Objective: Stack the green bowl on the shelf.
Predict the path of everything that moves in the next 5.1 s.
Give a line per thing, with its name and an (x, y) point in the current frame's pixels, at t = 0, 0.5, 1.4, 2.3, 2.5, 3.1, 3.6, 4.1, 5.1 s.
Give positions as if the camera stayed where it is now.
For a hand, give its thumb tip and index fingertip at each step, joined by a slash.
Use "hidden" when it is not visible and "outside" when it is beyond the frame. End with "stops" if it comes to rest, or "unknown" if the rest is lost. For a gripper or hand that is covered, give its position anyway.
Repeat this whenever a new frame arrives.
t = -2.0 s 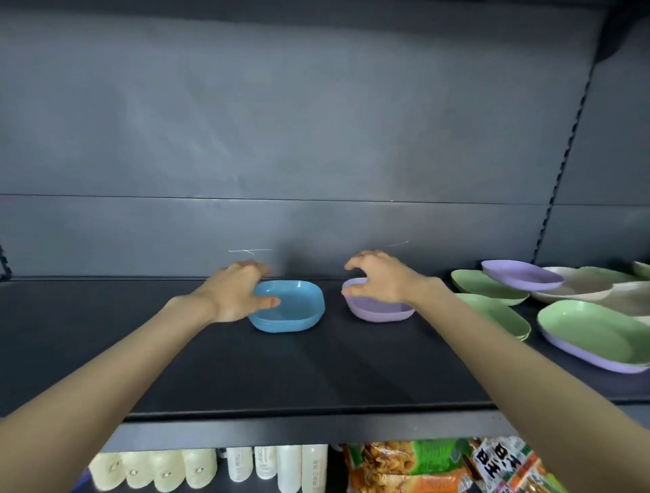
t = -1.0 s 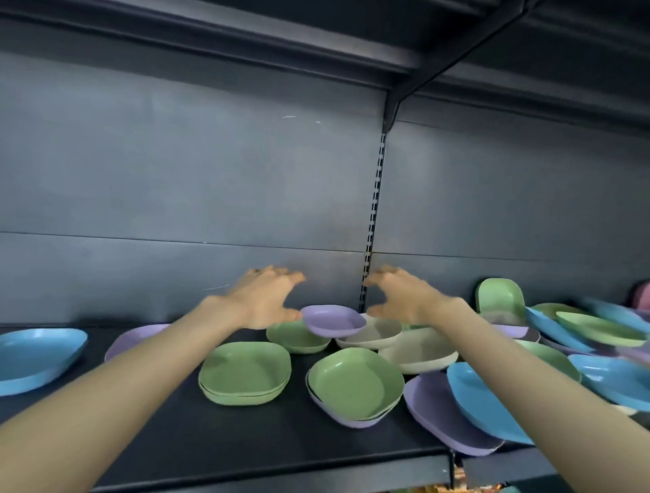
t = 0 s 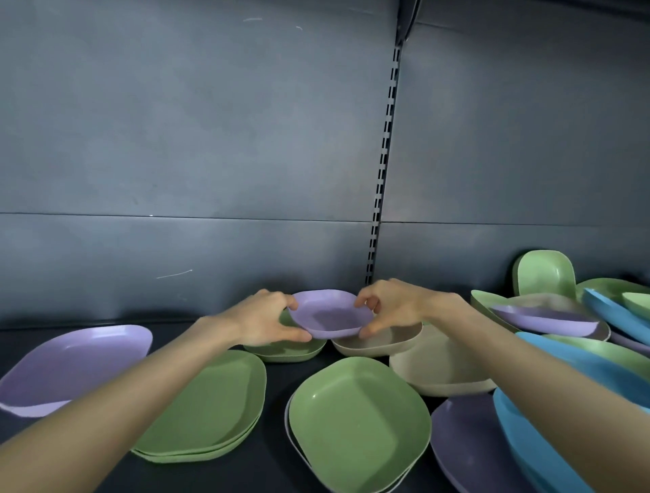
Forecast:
small purple bowl: (330, 313) (280, 275) (56, 347) (76, 362) (79, 360) (73, 358) stops
small green bowl: (285, 350) (285, 350) (285, 350) (285, 350) (285, 350) (285, 350) (285, 350) (285, 350) (287, 331)
left hand: (312, 333)/(297, 299) (267, 297)/(241, 260) outside/(8, 339) (20, 393)/(14, 375) (23, 390)/(28, 366) (83, 324)/(118, 271) (321, 312)/(325, 245) (316, 323)/(310, 267) (280, 360)/(269, 321)
right hand: (357, 332)/(352, 301) (308, 302)/(313, 266) (73, 379)/(112, 346) (83, 388)/(131, 358) (82, 389)/(133, 361) (200, 323)/(219, 274) (434, 299)/(427, 244) (402, 301)/(388, 263) (307, 321)/(305, 306)

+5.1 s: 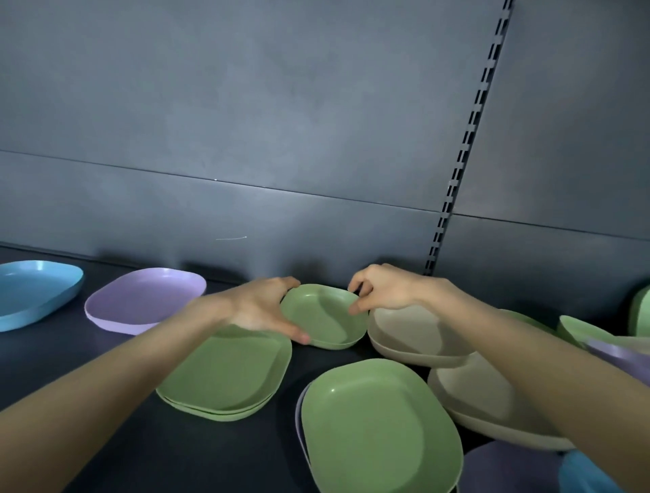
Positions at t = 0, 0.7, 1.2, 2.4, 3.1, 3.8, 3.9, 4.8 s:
small green bowl: (324, 315) (270, 266) (206, 343) (220, 370) stops
small green bowl: (381, 427) (381, 427) (381, 427) (381, 427) (380, 425) (373, 426) (369, 425) (218, 322)
left hand: (309, 343)/(308, 300) (249, 296)/(241, 260) (172, 372)/(171, 344) (168, 404)/(180, 346) outside/(345, 437) outside/(338, 460) outside/(330, 434) (159, 355)/(149, 329)
right hand: (347, 309)/(349, 293) (293, 273)/(313, 264) (211, 386)/(250, 334) (251, 394)/(291, 343) (445, 489)/(441, 431) (432, 484)/(432, 490) (431, 473)/(430, 481) (220, 363)/(240, 348)

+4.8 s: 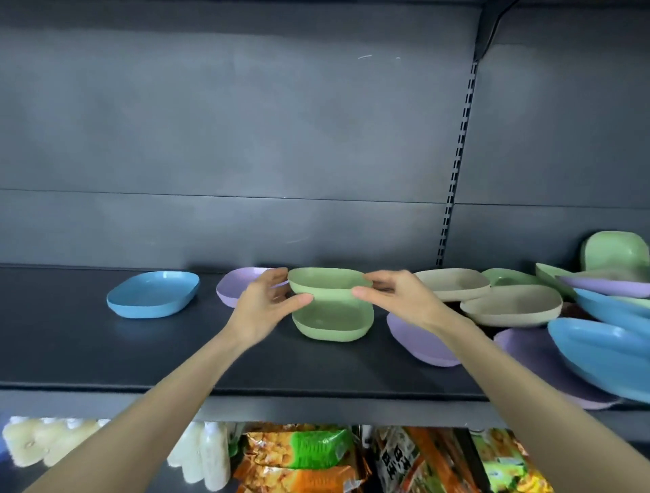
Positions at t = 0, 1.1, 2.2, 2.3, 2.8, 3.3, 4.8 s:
small green bowl: (329, 282) (332, 311) stops
small purple bowl: (424, 341) (424, 341) (427, 332) (428, 331) (365, 277) (258, 266) (253, 285)
left hand: (309, 298)/(306, 280) (306, 325)/(299, 301) (440, 361)/(406, 333) (439, 356)/(408, 333) (357, 298)/(341, 281) (230, 279)/(230, 260) (239, 276)/(242, 258)
right hand: (351, 295)/(354, 290) (367, 323)/(373, 299) (476, 355)/(473, 348) (475, 352)/(476, 352) (401, 289)/(394, 263) (274, 276)/(286, 259) (286, 283)/(293, 261)

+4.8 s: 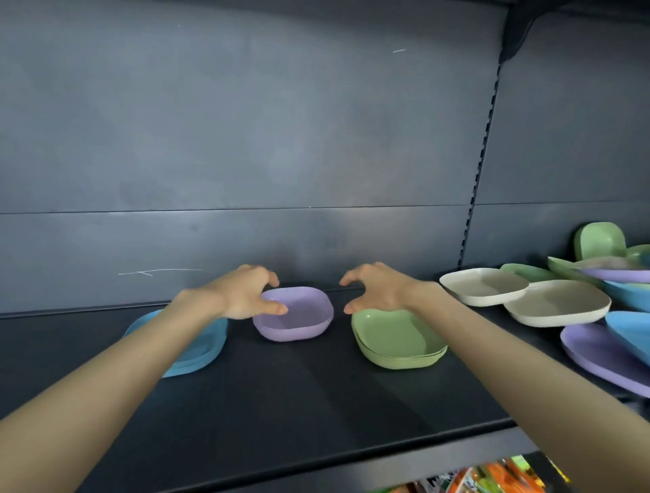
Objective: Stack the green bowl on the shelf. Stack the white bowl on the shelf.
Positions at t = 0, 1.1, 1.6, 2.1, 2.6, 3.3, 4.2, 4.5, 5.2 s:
small white bowl: (483, 286) (483, 286) (495, 284) (489, 271) (474, 282) (551, 286) (551, 286) (551, 286) hidden
small white bowl: (558, 302) (558, 302) (558, 302) (558, 302) (558, 302) (558, 302) (496, 268) (453, 275) (443, 285)
left hand: (288, 305)/(278, 281) (518, 285)/(493, 252) (490, 301)/(460, 278) (462, 287)/(443, 278) (434, 304)/(412, 299) (532, 317)/(513, 297) (487, 284)/(471, 285) (453, 293)/(428, 278) (438, 302)/(411, 296)
right hand: (344, 306)/(338, 278) (565, 271)/(544, 248) (533, 287)/(514, 267) (504, 284)/(486, 267) (474, 302)/(458, 280) (561, 287)/(546, 271) (527, 277)/(507, 267) (480, 288)/(468, 273) (468, 293)/(457, 277)

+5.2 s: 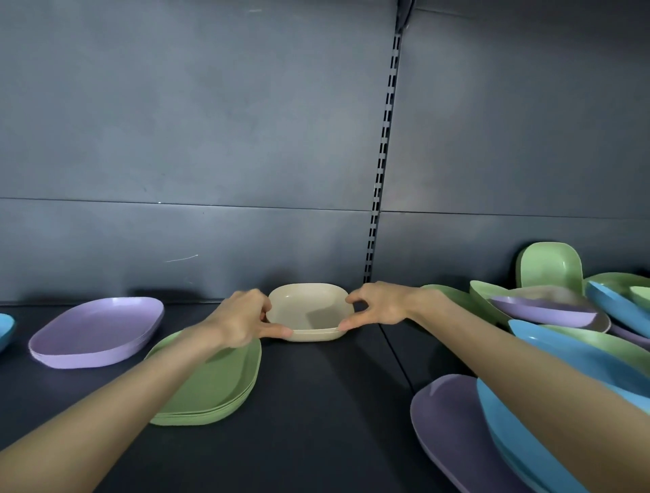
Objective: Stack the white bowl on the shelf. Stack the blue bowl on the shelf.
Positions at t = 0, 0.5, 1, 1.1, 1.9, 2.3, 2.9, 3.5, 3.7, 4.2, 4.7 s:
small blue bowl: (620, 308) (620, 308) (620, 308) (620, 308) (620, 308) (617, 311) outside outside (623, 256) (209, 434) outside
left hand: (294, 331)/(259, 322) (345, 269)/(341, 231) (575, 281)/(556, 223) (635, 299)/(609, 236) outside/(616, 277) (617, 308)/(586, 281) outside/(610, 243) outside outside/(585, 224) outside outside
right hand: (335, 323)/(345, 299) (413, 275)/(409, 238) outside/(638, 226) outside outside (639, 326)/(640, 322) outside outside outside/(616, 221) (284, 410)/(286, 333) outside/(29, 306)

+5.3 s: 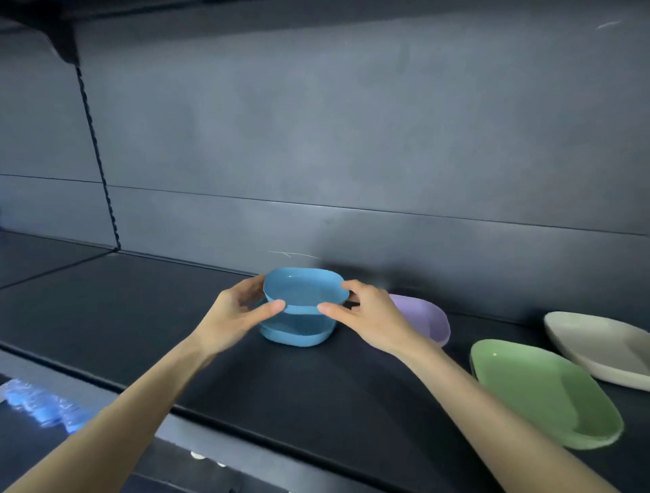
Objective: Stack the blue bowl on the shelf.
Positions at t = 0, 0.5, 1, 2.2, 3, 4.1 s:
small blue bowl: (305, 290) (275, 302) (269, 308) (278, 325) hidden hidden
left hand: (292, 302)/(281, 275) (265, 318)/(269, 289) (264, 322)/(265, 293) (427, 265)/(442, 208) unknown
right hand: (318, 305)/(340, 281) (300, 325)/(329, 302) (302, 333)/(325, 314) (570, 259)/(584, 220) unknown

